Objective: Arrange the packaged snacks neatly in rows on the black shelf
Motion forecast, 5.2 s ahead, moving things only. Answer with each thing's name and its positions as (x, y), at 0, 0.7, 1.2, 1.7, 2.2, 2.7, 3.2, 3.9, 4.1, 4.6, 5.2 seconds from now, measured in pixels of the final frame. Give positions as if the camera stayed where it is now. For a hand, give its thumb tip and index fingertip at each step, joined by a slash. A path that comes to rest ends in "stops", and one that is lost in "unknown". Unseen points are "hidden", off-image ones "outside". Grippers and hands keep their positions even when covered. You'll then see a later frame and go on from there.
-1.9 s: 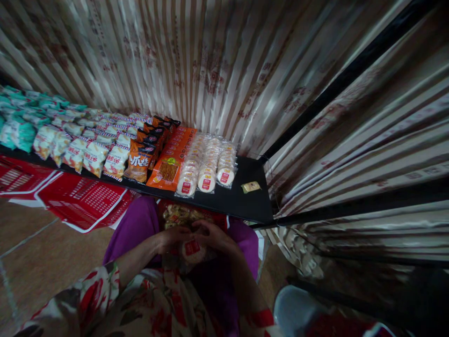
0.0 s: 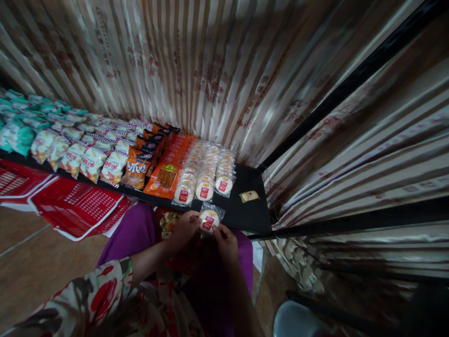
round rice cracker pack with red label: (209, 219) (224, 205) (225, 196) (225, 193) (224, 191) stops
left hand: (200, 221)/(201, 218) (210, 216)/(215, 207) (216, 219)/(223, 208) (214, 219)/(220, 210) (211, 219)/(219, 214) (217, 217)/(223, 210) (219, 216)/(222, 207) (222, 214)/(226, 203) stops
right hand: (214, 226)/(212, 224) (230, 210)/(229, 209) (232, 201)/(231, 201) (231, 198)/(231, 197) (231, 196)/(230, 197) (230, 195)/(229, 196) (230, 195)/(229, 195) (241, 185)/(240, 180) (241, 181)/(239, 178) (242, 180)/(240, 177) (242, 174)/(238, 172)

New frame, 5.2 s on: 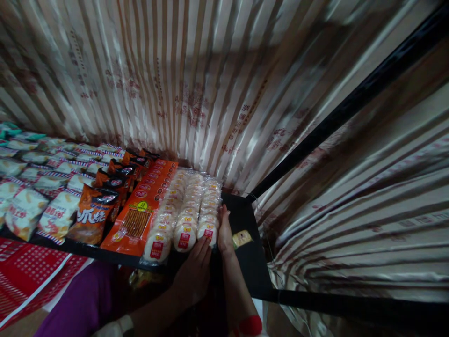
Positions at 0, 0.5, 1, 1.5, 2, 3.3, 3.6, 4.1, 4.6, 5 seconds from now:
round rice cracker pack with red label: (157, 248) (157, 248) (157, 248) (157, 248) (157, 248) (156, 247) (155, 249) (158, 256) (175, 260) (190, 263)
left hand: (205, 268)/(211, 249) (206, 269)/(212, 250) (204, 268)/(212, 249) (205, 269)/(213, 249) (211, 271)/(213, 249) (147, 260)/(148, 243) (145, 259)/(147, 245) (149, 263)/(150, 246) (165, 268)/(167, 254) (176, 276)/(181, 257)
right hand: (229, 211)/(224, 205) (229, 207)/(224, 201) (233, 200)/(227, 194) (231, 193)/(222, 188) (230, 242)/(227, 227) (164, 268)/(168, 254) (165, 266)/(167, 254) (166, 268)/(171, 256) (183, 272)/(187, 261) (197, 274)/(201, 263)

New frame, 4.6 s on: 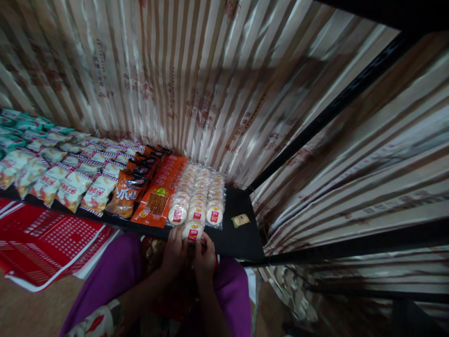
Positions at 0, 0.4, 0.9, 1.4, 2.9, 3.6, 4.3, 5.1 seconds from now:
round rice cracker pack with red label: (193, 231) (203, 234) (217, 230) (217, 224) (215, 221) stops
left hand: (185, 236)/(186, 227) (193, 243)/(196, 230) (207, 246)/(209, 227) (209, 240)/(208, 223) (207, 241)/(209, 230) (173, 221)/(173, 208) (170, 218)/(171, 211) (168, 218)/(169, 215)
right hand: (199, 239)/(201, 234) (210, 242)/(211, 236) (222, 239)/(223, 233) (221, 234)/(223, 228) (217, 234)/(222, 224) (187, 230)/(184, 221) (183, 229)/(182, 218) (181, 230)/(179, 219)

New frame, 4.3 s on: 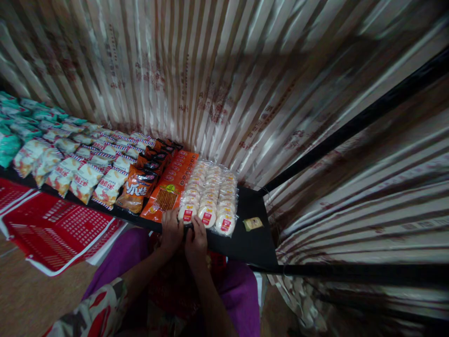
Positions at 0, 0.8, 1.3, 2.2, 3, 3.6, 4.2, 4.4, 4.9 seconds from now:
round rice cracker pack with red label: (187, 213) (186, 214) (188, 220) (224, 234) (225, 230) (225, 230) (225, 230) (225, 230) (230, 228)
left hand: (180, 217)/(180, 210) (177, 217)/(179, 213) (181, 222)/(181, 218) (216, 236)/(219, 231) (217, 231)/(219, 226) (221, 240)/(223, 242) (215, 240)/(219, 240) (211, 237)/(215, 237) (195, 218)/(198, 211)
right hand: (193, 230)/(191, 218) (191, 230)/(189, 218) (195, 235)/(193, 224) (228, 247)/(228, 240) (227, 241)/(229, 235) (227, 241)/(229, 236) (226, 243)/(228, 239) (227, 243)/(227, 239) (207, 209)/(207, 198)

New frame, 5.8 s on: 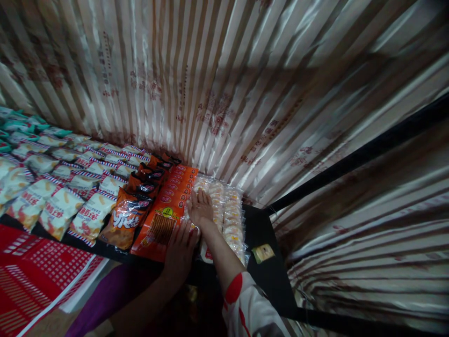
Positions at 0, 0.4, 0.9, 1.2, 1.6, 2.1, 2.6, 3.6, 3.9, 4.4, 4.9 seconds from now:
left hand: (189, 243)/(197, 230) (188, 243)/(198, 229) (188, 244)/(198, 229) (186, 244)/(198, 228) (187, 243)/(198, 228) (187, 244)/(198, 229) (192, 244)/(197, 232) (187, 244)/(196, 232) (204, 256)/(212, 243) (218, 260)/(223, 245) (218, 262)/(224, 246)

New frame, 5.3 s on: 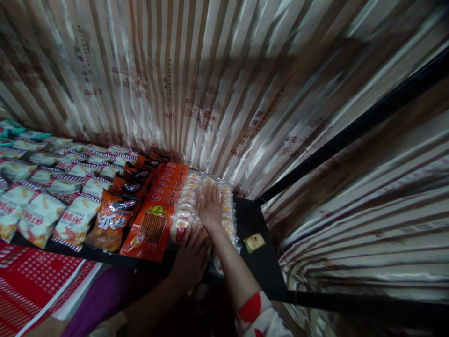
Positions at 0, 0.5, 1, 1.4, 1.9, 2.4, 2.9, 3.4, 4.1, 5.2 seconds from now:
round rice cracker pack with red label: (218, 263) (218, 263) (218, 263) (218, 263) (218, 263) (218, 263) (218, 263) (218, 263) (224, 264) (207, 255)
round rice cracker pack with red label: (201, 244) (201, 244) (201, 244) (202, 242) (201, 243) (188, 244) (181, 240) (181, 243) stops
left hand: (209, 254)/(213, 240) (201, 258)/(202, 241) (200, 260)/(200, 241) (199, 260)/(201, 245) (194, 262)/(199, 249) (180, 252)/(179, 239) (171, 253)/(179, 240) (173, 251)/(180, 239) (189, 275)/(198, 264) (194, 276)/(203, 262)
right hand: (202, 197)/(207, 188) (212, 262)/(211, 243) (207, 267)/(206, 249) (206, 269)/(204, 250) (198, 274)/(197, 254) (182, 278)/(182, 256) (175, 274)/(173, 252) (191, 281)/(186, 261) (215, 272)/(236, 260) (216, 265)/(223, 252)

